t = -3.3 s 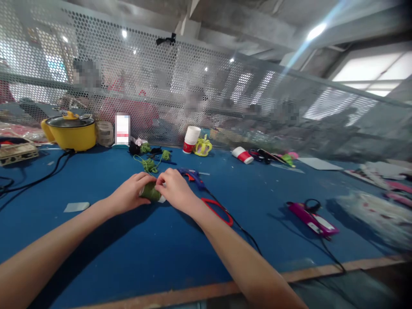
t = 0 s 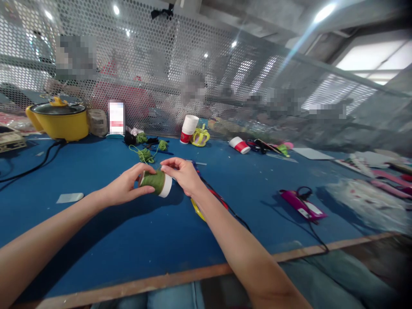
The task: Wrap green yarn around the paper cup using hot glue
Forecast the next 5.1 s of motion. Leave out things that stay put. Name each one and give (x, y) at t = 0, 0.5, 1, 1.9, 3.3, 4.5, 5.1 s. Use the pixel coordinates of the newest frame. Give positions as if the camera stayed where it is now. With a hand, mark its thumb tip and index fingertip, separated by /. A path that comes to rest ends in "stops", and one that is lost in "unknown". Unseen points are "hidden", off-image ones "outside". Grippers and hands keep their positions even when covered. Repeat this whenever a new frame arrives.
paper cup wrapped in green yarn: (156, 182) (157, 184) (157, 186) (152, 185) (149, 181) (146, 178) (148, 181)
blue hot glue gun: (196, 167) (196, 167) (196, 167) (187, 165) (182, 169) (178, 177) (178, 171)
left hand: (154, 188)/(154, 175) (152, 193)/(153, 179) (153, 194)/(156, 178) (147, 194)/(158, 175) (147, 187)/(152, 172) (147, 183)/(151, 170) (148, 188)/(152, 174)
right hand: (161, 167)/(161, 164) (161, 168)/(161, 165) (160, 168)/(159, 166) (191, 162)/(193, 164) (175, 180)/(180, 188) (176, 186)/(178, 190) (175, 181)/(179, 186)

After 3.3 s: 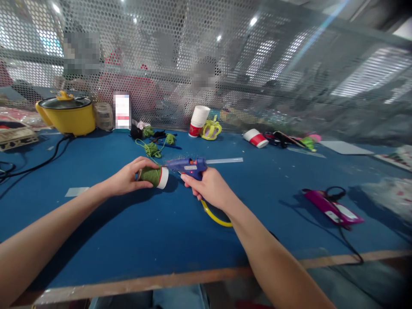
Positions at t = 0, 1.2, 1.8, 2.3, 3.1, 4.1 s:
blue hot glue gun: (189, 167) (186, 174) (187, 168) (187, 169) (187, 172) (197, 153)
right hand: (182, 177)/(187, 186) (183, 184)/(186, 188) (182, 178)/(186, 183) (182, 179)/(187, 185) (182, 183)/(183, 184) (196, 155)/(198, 163)

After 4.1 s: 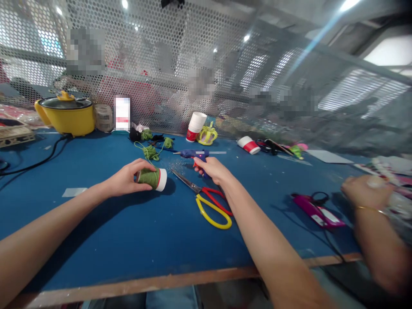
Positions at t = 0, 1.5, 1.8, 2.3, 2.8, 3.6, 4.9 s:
paper cup wrapped in green yarn: (153, 179) (163, 188) (162, 186) (163, 188) (165, 185) (162, 181) (161, 184)
blue hot glue gun: (195, 156) hidden hidden (204, 167) stops
left hand: (151, 186)/(155, 172) (159, 195)/(167, 178) (160, 194)/(164, 175) (161, 198)/(166, 177) (162, 195)/(168, 176) (164, 190)/(161, 167) (159, 193)/(166, 175)
right hand: (193, 159)/(195, 166) (174, 158)/(172, 161) (178, 152)/(181, 159) (171, 158)/(175, 164) (168, 162)/(172, 169) (167, 161)/(172, 167) (183, 154)/(182, 160)

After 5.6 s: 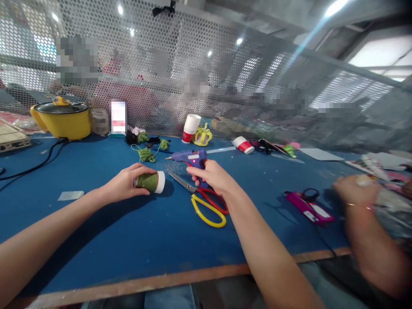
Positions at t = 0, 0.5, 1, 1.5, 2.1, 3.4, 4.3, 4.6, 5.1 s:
blue hot glue gun: (191, 158) (185, 169) (184, 170) (184, 173) (184, 174) (182, 175) (184, 165) (196, 152) (184, 165)
right hand: (187, 169)/(189, 170) (181, 181)/(185, 186) (181, 182)/(184, 187) (181, 185)/(184, 189) (181, 187)/(188, 193) (181, 186)/(188, 194) (180, 177)/(184, 179) (193, 157)/(195, 164) (183, 164)/(188, 169)

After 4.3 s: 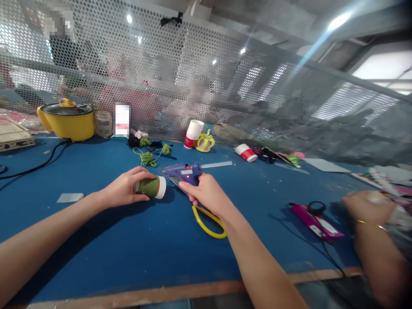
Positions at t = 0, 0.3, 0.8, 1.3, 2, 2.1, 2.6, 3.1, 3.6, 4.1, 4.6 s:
paper cup wrapped in green yarn: (152, 187) (151, 187) (153, 187) (159, 193) (159, 193) (158, 192) (158, 193) (158, 188) (158, 188) (157, 188) (159, 195)
blue hot glue gun: (185, 172) (198, 158) (185, 170) (199, 178) stops
left hand: (149, 196)/(155, 179) (149, 195)/(155, 178) (148, 195)/(158, 181) (150, 201)/(164, 190) (153, 203)/(162, 181) (154, 203)/(161, 177) (155, 206)/(159, 182) (154, 199)/(160, 179) (155, 198)/(160, 179) (156, 188)/(154, 177) (156, 203)/(163, 180)
right hand: (181, 184)/(185, 186) (194, 164)/(196, 170) (184, 169)/(189, 175) (159, 167)/(157, 182) (163, 172)/(165, 167) (165, 168)/(166, 163) (166, 169)/(167, 165) (165, 170)/(165, 167) (164, 170)/(164, 167) (161, 172)/(161, 168) (159, 173)/(159, 170)

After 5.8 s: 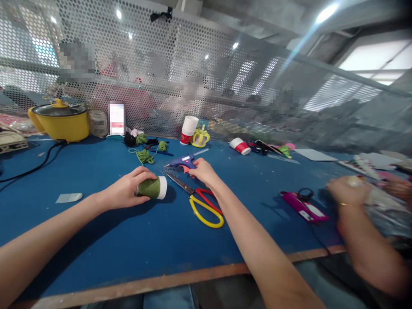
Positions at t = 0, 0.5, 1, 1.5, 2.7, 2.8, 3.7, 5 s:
blue hot glue gun: (184, 162) (184, 169) (182, 171) (182, 172) (182, 171) (182, 171) (182, 173) (182, 163)
left hand: (148, 196)/(157, 180) (145, 191)/(154, 178) (145, 192)/(154, 179) (146, 192)/(153, 177) (146, 192)/(154, 177) (145, 192)/(154, 178) (148, 189)/(151, 174) (146, 191)/(154, 177)
right hand: (188, 171)/(189, 165) (178, 181)/(182, 184) (177, 181)/(184, 188) (178, 183)/(184, 190) (178, 183)/(183, 189) (178, 182)/(183, 188) (178, 186)/(182, 189) (179, 174)/(184, 177)

